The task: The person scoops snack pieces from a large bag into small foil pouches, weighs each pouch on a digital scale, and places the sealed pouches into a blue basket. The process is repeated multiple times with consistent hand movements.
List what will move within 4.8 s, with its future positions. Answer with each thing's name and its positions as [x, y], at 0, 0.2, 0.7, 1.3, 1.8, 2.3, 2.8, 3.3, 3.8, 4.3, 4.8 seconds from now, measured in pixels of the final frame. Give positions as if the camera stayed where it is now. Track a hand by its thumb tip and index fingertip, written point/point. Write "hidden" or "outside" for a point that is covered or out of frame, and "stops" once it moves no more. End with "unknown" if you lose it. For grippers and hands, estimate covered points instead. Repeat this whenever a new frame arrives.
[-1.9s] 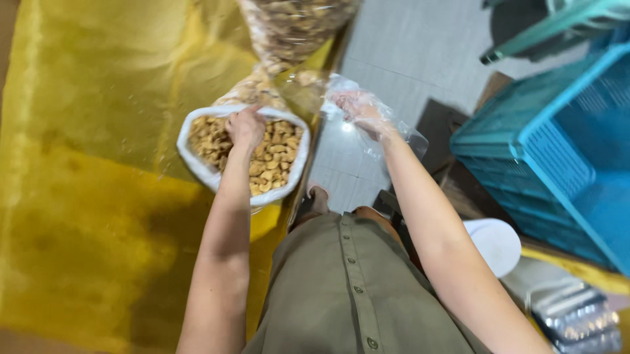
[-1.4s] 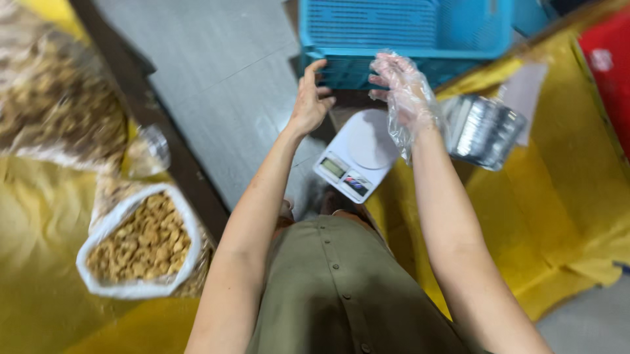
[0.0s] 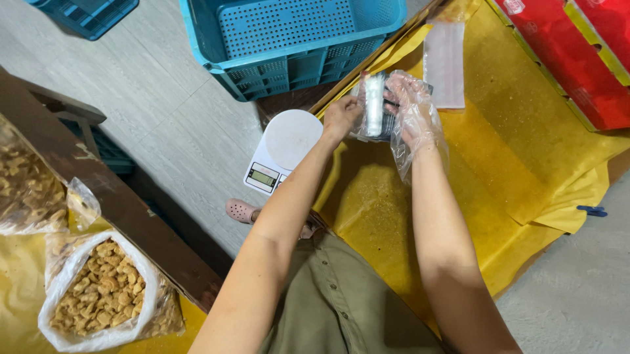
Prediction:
clear-front foil pouch: [372, 103] [372, 99] [339, 83] [76, 275] outside outside [27, 352] [43, 345] outside outside outside
left hand: [359, 108]/[358, 103] [359, 99]/[358, 94] [321, 85]/[324, 84] [71, 279]/[74, 282] [47, 353]/[44, 353] [44, 353]/[49, 353] [62, 346]/[53, 337] [69, 341]/[60, 334] outside outside outside
right hand: [394, 85]/[396, 77] [390, 81]/[397, 68] [382, 102]/[387, 88] [74, 267]/[83, 261] outside outside outside/[43, 349] [48, 351]/[56, 342] outside outside [5, 326]/[15, 317]

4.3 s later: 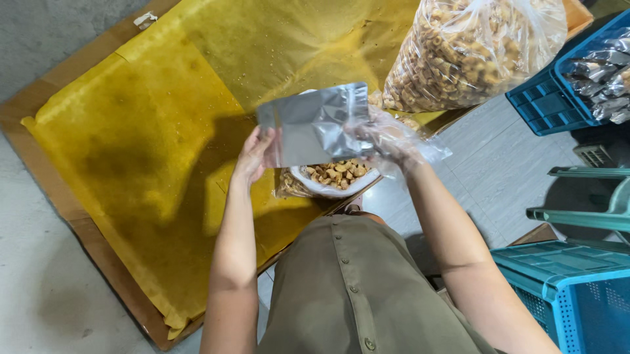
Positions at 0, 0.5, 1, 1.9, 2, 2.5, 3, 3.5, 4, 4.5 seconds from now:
clear-front foil pouch: [315, 125] [321, 122] [320, 119] [328, 116] [328, 115] [323, 115] [323, 120] [339, 121] [326, 97] [252, 94]
left hand: [274, 133]/[270, 120] [255, 132]/[261, 122] [287, 134]/[286, 124] [301, 130]/[300, 124] [300, 130]/[299, 124] [276, 130]/[277, 124] [281, 127]/[281, 130] [281, 129]/[278, 126] [307, 98]/[320, 88] [232, 112]/[238, 84]
right hand: [346, 129]/[345, 117] [369, 124]/[367, 123] [350, 118]/[343, 126] [353, 128]/[351, 124] [353, 127]/[351, 122] [361, 123]/[357, 121] [365, 125]/[364, 124] [382, 118]/[372, 119] [335, 90]/[326, 85] [299, 126]/[287, 99]

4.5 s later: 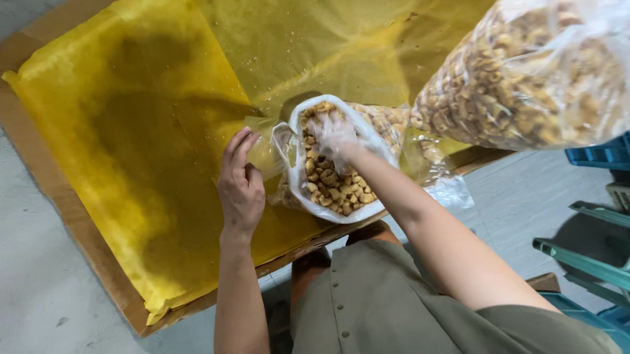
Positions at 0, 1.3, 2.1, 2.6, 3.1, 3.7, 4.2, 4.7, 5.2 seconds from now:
clear-front foil pouch: [273, 149] [296, 153] [338, 168] [370, 188] [370, 180] [339, 185] [332, 172] [333, 169] [343, 176]
handful of snack pieces: hidden hidden [400, 173] [390, 188] hidden hidden hidden hidden hidden
left hand: [246, 170]/[256, 137] [271, 167]/[287, 142] [359, 192]/[357, 162] [374, 200]/[371, 161] [362, 189]/[364, 160] [328, 188]/[333, 156] [318, 182]/[326, 153] [319, 183]/[327, 150] [328, 194]/[336, 156]
right hand: [320, 157]/[309, 123] [327, 194]/[323, 163] [410, 180]/[420, 152] [428, 175]/[432, 166] [430, 157]/[410, 152] [369, 191]/[392, 171] [352, 195]/[369, 169] [358, 193]/[354, 175] [373, 174]/[378, 157]

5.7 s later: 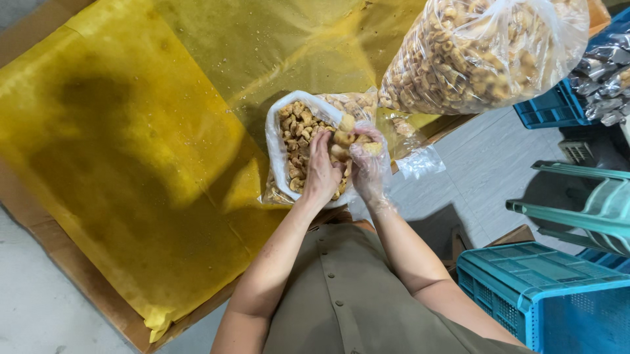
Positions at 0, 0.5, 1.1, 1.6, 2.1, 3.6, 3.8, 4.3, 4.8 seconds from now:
clear-front foil pouch: [337, 155] [343, 149] [310, 148] [301, 129] [288, 125] [332, 144] [334, 148] [334, 148] [331, 139]
curled snack piece: hidden [336, 93] [336, 93] [340, 51] hidden hidden hidden hidden hidden
left hand: [333, 168]/[327, 131] [333, 162]/[326, 131] [302, 160]/[303, 133] [290, 150]/[291, 125] [276, 143]/[275, 116] [323, 155]/[325, 124] [327, 158]/[323, 125] [329, 161]/[322, 128] [325, 157]/[327, 131]
right hand: [354, 147]/[359, 130] [364, 133]/[369, 123] [363, 131]/[365, 128] [346, 72]/[351, 66] [308, 115]/[288, 103] [341, 138]/[336, 130] [335, 145]/[341, 128] [344, 156]/[342, 136] [356, 137]/[352, 125]

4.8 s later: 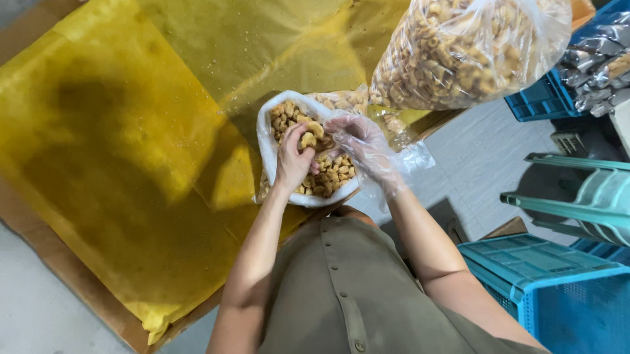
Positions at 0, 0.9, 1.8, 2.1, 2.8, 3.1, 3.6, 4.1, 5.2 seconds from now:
clear-front foil pouch: [315, 140] [292, 139] [300, 155] [299, 147] [306, 143] [305, 140] [297, 151] [374, 176] outside
left hand: [310, 159]/[310, 132] [282, 150]/[287, 122] [288, 163]/[294, 140] [281, 155]/[288, 135] [288, 156]/[294, 127] [293, 154]/[299, 127] [282, 162]/[291, 136] [356, 174]/[378, 158] outside
right hand: [338, 137]/[334, 125] [320, 159]/[309, 144] [348, 120]/[344, 117] [340, 151]/[338, 149] [335, 141]/[336, 133] [320, 150]/[316, 129] [343, 129]/[342, 122] [413, 170]/[415, 161] outside

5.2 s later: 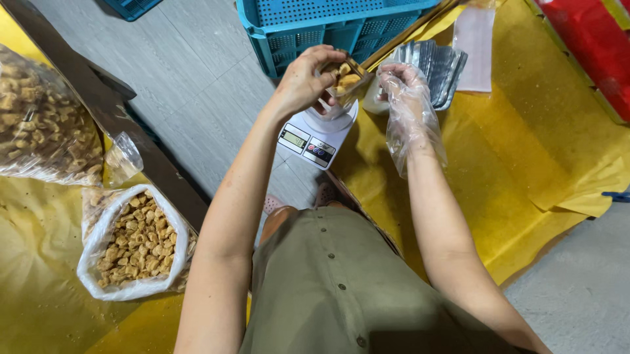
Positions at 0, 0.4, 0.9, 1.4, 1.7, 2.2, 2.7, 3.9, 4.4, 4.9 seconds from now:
clear-front foil pouch: [341, 88] [337, 87] [337, 87] [337, 87] [337, 87] [337, 87] [337, 87] [301, 178] stops
left hand: [330, 77]/[342, 59] [334, 64]/[329, 56] [331, 80]/[324, 54] [325, 90]/[319, 68] [322, 85]/[316, 59] [141, 218]/[118, 216] [305, 106]/[302, 53] [303, 137]/[319, 123] [293, 136]/[279, 132] [300, 132]/[304, 119]
right hand: [381, 75]/[382, 69] [382, 74]/[384, 67] [378, 73]/[380, 67] [378, 73]/[380, 69] [378, 74]/[378, 69] [394, 85]/[396, 82] [387, 93]/[387, 86] [320, 120]/[311, 87] [316, 122]/[309, 118] [319, 110]/[313, 109]

